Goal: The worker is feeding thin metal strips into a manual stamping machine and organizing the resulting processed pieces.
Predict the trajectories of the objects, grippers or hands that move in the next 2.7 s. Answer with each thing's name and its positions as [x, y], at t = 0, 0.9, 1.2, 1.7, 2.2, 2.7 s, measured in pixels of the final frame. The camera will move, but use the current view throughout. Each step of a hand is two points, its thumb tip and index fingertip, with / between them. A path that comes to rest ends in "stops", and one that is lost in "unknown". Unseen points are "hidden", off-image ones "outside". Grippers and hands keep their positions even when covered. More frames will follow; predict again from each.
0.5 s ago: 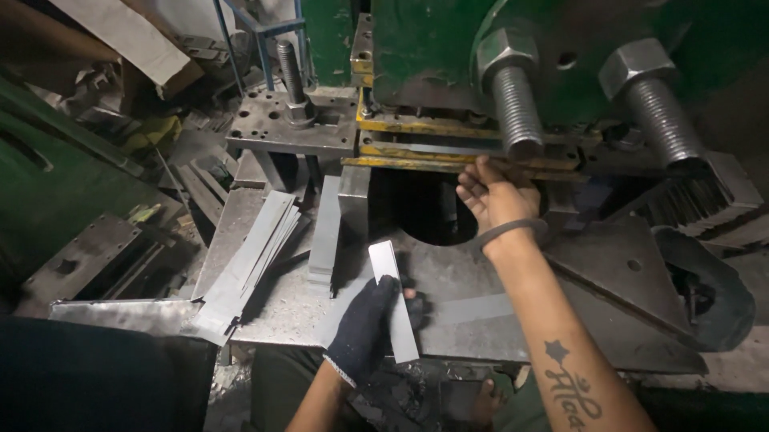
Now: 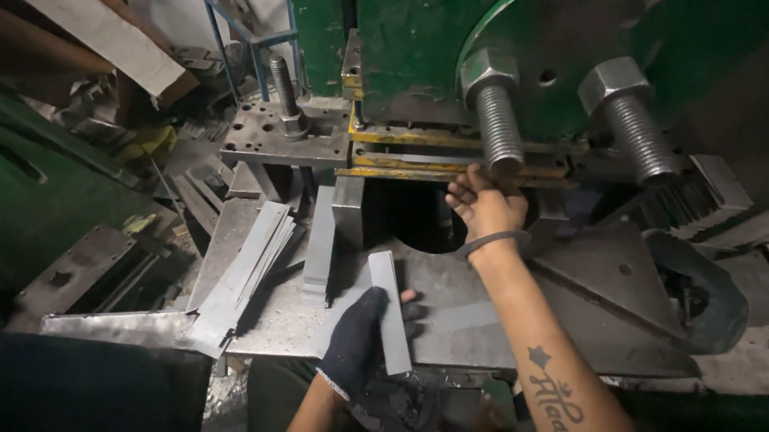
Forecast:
bunch of thin metal strips: [389, 312] [391, 315] [386, 318] [392, 320] [390, 272] [395, 271]
single thin metal strip: [447, 160] [465, 200] [471, 215] [479, 320] [492, 312] [492, 312]
left hand: [377, 296]/[400, 288] [374, 298]/[398, 294] [370, 299]/[403, 296] [387, 307]/[409, 296] [405, 264]/[397, 260] [401, 269]/[394, 266]
right hand: [476, 172]/[476, 170] [484, 172]/[479, 167] [494, 226]/[488, 227] [490, 325]/[487, 328] [428, 283]/[431, 277] [409, 284]/[414, 279]

